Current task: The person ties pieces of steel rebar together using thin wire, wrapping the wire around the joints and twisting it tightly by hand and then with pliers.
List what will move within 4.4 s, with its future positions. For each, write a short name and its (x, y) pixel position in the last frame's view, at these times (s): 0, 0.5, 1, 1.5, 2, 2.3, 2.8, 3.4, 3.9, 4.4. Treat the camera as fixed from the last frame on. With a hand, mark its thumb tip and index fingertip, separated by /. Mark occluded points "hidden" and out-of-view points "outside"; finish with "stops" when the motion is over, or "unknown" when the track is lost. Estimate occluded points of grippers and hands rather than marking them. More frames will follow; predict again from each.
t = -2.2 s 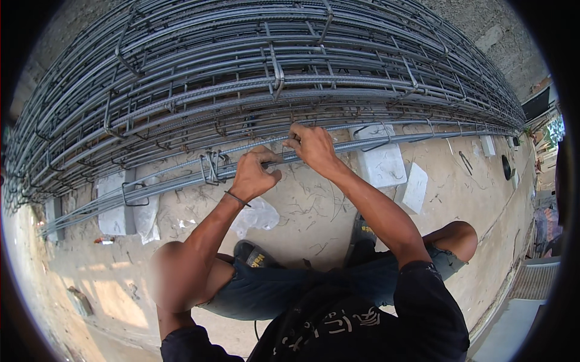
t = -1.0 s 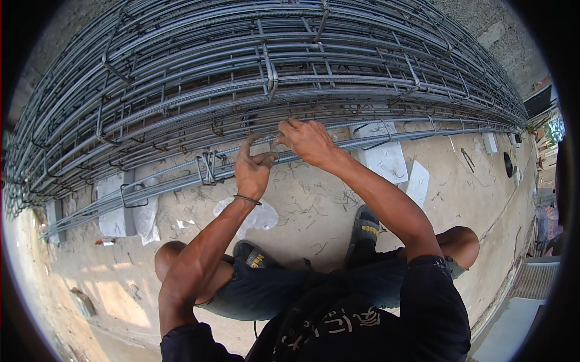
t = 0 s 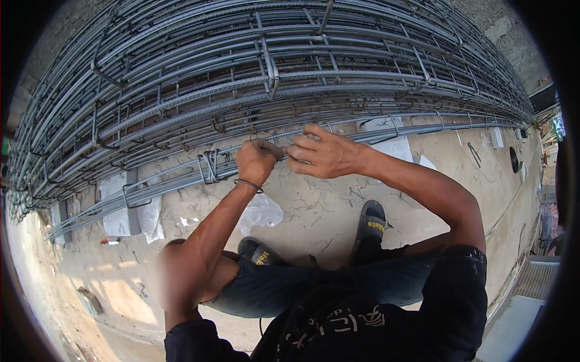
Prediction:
short piece of tie wire: (285, 154) (290, 157) (282, 177) (300, 195) (302, 126) (302, 68) (302, 68) (293, 64) (290, 67) (297, 46)
left hand: (283, 148)/(275, 153) (286, 148)/(279, 149) (282, 152)/(279, 154) (290, 160)/(291, 158) (299, 155)/(293, 148) (298, 124)/(300, 133) (302, 99)/(297, 86) (293, 87)/(301, 70) (305, 92)/(307, 75) (311, 85)/(307, 63)
right hand: (303, 164)/(291, 160) (295, 167)/(291, 146) (286, 184)/(285, 180) (311, 198)/(313, 195) (344, 118)/(341, 109) (331, 63)/(326, 57) (318, 54)/(306, 49) (305, 52)/(319, 51) (298, 62)/(343, 73) (298, 37)/(313, 40)

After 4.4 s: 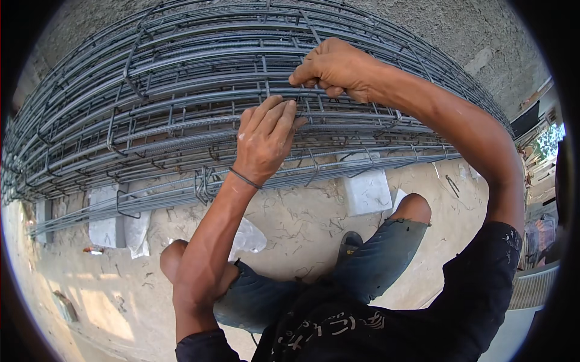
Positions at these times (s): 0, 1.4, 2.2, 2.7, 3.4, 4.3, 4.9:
short piece of tie wire: (292, 89) (309, 113) (291, 99) hidden hidden hidden hidden
left hand: (299, 122)/(298, 103) (281, 125)/(295, 111) (297, 131)/(297, 111) (272, 115)/(283, 104) (251, 117)/(256, 98) (249, 115)/(230, 116) (410, 142)/(403, 122)
right hand: (293, 81)/(304, 84) (323, 129)/(330, 105) (298, 96)/(304, 95) (372, 131)/(379, 124) (383, 222)/(382, 222) (362, 203)/(354, 208) (405, 235)/(394, 230)

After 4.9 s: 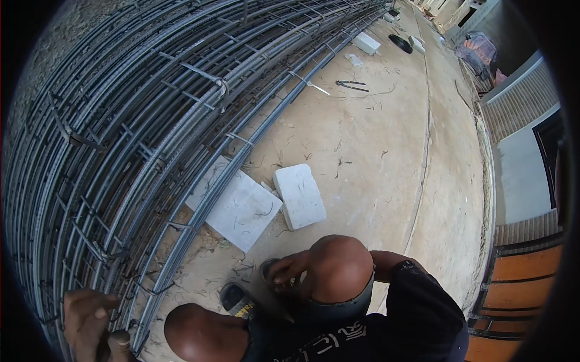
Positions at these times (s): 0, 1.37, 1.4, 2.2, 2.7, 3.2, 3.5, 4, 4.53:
left hand: (122, 340)/(99, 299) (212, 306)/(216, 302) (223, 310)/(224, 306) (383, 160)/(375, 155) (298, 86)/(291, 85) (302, 94)/(299, 85) (300, 93)/(298, 88) (302, 86)/(297, 84) (299, 95)/(289, 98)
right hand: (298, 285)/(282, 282) (321, 99)/(320, 106) (315, 93)/(314, 101) (340, 126)/(334, 129) (400, 192)/(394, 192) (408, 163)/(404, 169) (398, 123)/(395, 127) (369, 105)/(368, 104) (348, 82)/(350, 82)

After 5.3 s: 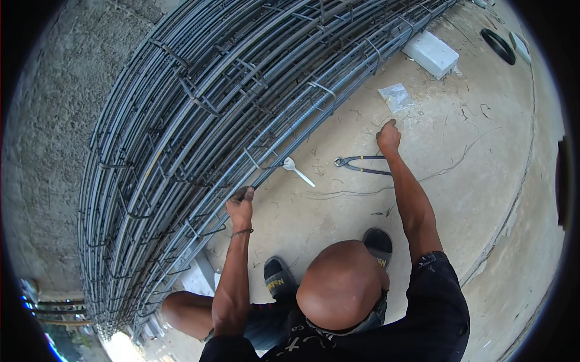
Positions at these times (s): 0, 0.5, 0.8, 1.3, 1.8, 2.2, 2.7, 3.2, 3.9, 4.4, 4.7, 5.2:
left hand: (251, 188)/(247, 189) (246, 193)/(241, 190) (248, 191)/(242, 187) (248, 192)/(241, 189) (249, 193)/(243, 190) (250, 195)/(247, 188) (272, 140)/(286, 132) (276, 134)/(275, 133) (275, 131)/(272, 129) (275, 134)/(277, 135) (275, 129)/(276, 132) (265, 126)/(266, 127)
right hand: (382, 132)/(389, 126) (380, 128)/(388, 124) (378, 121)/(383, 116) (310, 159)/(307, 158) (287, 143)/(286, 144) (286, 139)/(283, 141) (285, 139)/(283, 142) (284, 139)/(281, 141) (291, 149)/(283, 141) (298, 151)/(295, 154) (307, 149)/(302, 146) (288, 154)/(298, 146)

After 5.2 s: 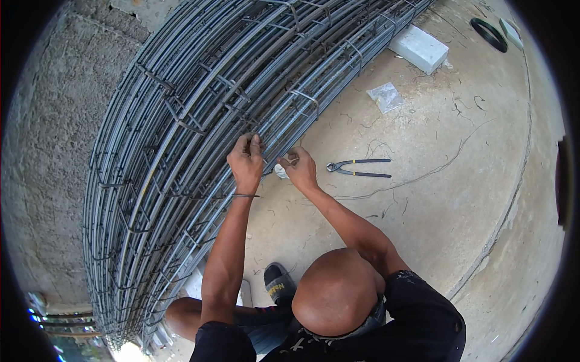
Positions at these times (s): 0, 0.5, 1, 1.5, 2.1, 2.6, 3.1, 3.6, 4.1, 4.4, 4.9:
long thin tie wire: (408, 182) (408, 182) (395, 185) (371, 214) (366, 219) (359, 197) (357, 199) (365, 206) (363, 203) (349, 193) (335, 201)
left hand: (255, 136)/(256, 136) (286, 200)/(290, 200) (314, 211)/(313, 212) (294, 187)/(280, 172) (283, 185)/(271, 175) (247, 174)/(246, 179) (249, 170)/(244, 168) (245, 175)/(242, 175) (240, 167)/(229, 163) (237, 170)/(230, 166) (251, 154)/(249, 152)
right hand: (282, 161)/(292, 153) (311, 223)/(307, 216) (356, 198)/(357, 195) (335, 208)/(331, 205) (305, 199)/(302, 194) (273, 168)/(273, 165) (266, 172)/(264, 171) (263, 181)/(270, 176) (270, 173)/(272, 174) (288, 164)/(289, 160) (266, 172)/(267, 165)

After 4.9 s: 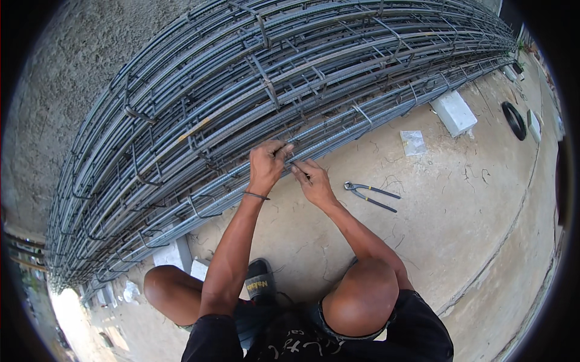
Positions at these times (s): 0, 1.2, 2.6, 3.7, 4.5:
long thin tie wire: (362, 217) (371, 215) (364, 202) (330, 224) (328, 242)
left hand: (289, 146)/(286, 144) (290, 188)/(292, 185) (268, 169)/(276, 166) (279, 181)/(279, 183) (289, 182)/(289, 186)
right hand: (295, 169)/(296, 162) (293, 176)/(297, 175) (286, 175)/(293, 175) (291, 176)/(289, 182) (298, 182)/(299, 189)

